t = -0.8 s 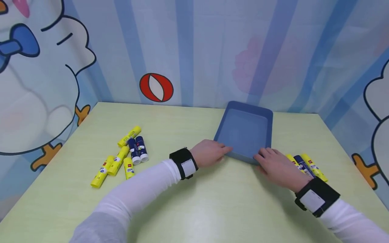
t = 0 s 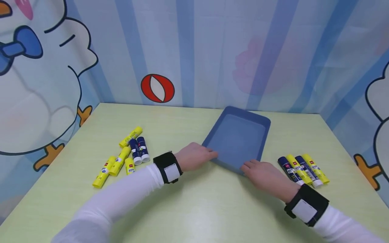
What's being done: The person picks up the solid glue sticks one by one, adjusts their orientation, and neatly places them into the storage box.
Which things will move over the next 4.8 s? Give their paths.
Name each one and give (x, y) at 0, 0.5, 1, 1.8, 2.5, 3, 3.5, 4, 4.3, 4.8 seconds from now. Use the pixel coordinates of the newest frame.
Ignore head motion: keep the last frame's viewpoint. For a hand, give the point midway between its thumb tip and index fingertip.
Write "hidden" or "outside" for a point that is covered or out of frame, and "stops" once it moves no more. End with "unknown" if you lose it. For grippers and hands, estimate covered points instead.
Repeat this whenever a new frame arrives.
blue plastic storage tray: (237, 140) (228, 146) (220, 150) (216, 155) (216, 159) (219, 160) stops
left hand: (210, 154) (196, 159) (184, 156) (174, 151) (179, 134) (181, 148) stops
right hand: (241, 170) (227, 179) (229, 167) (248, 163) (245, 178) (245, 183) (246, 184) (251, 170) (272, 152) (279, 161)

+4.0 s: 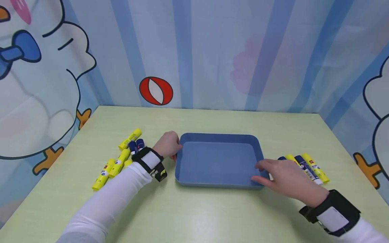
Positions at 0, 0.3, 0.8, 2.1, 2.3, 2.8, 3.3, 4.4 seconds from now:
navy glue stick with white base: (290, 170) (290, 170) (290, 171) (283, 166) (278, 153) (235, 150) (202, 157) (184, 161)
right hand: (250, 171) (271, 152) (278, 161) (275, 161) (268, 148) (229, 143) (201, 151) (186, 156)

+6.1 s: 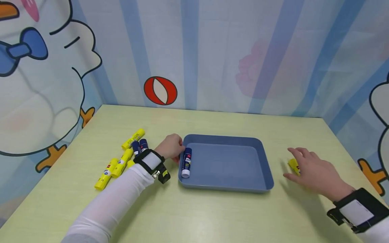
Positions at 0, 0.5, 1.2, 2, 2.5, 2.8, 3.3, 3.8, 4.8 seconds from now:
yellow glue stick: (301, 175) (301, 175) (297, 175) (293, 174) (289, 161) (269, 155) (226, 161) (207, 160) (196, 163)
right hand: (278, 160) (286, 167) (287, 169) (285, 172) (280, 159) (262, 152) (222, 158) (206, 159) (195, 159)

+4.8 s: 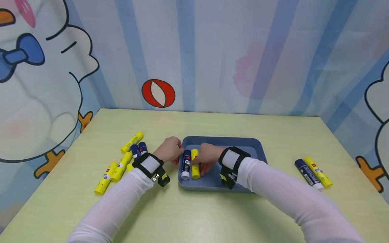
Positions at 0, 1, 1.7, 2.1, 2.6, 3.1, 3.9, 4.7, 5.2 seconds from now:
navy glue stick with white base: (309, 175) (309, 175) (309, 175) (308, 175) (303, 176) (300, 176) (280, 154) (229, 156) (210, 164)
right hand: (194, 161) (229, 155) (294, 162) (296, 165) (292, 168) (288, 170) (269, 149) (223, 151) (206, 158)

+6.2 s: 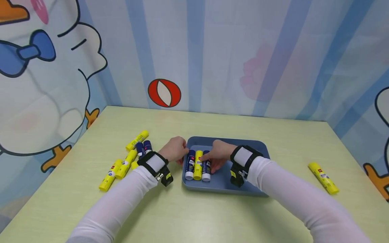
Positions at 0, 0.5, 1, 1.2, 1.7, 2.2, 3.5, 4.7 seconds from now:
yellow glue stick: (323, 178) (323, 178) (323, 178) (323, 178) (323, 178) (322, 178) (323, 177) (278, 154)
right hand: (203, 158) (207, 157) (236, 149) (258, 148) (299, 157) (312, 170) (311, 173) (268, 151)

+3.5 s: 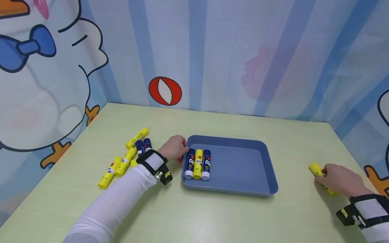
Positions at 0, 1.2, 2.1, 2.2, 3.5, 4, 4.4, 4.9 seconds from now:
yellow glue stick: (323, 179) (279, 155) (226, 162) (225, 164) (214, 165) stops
right hand: (312, 175) (268, 152) (221, 159) (219, 160) (213, 162) (238, 149) (261, 153) (261, 159)

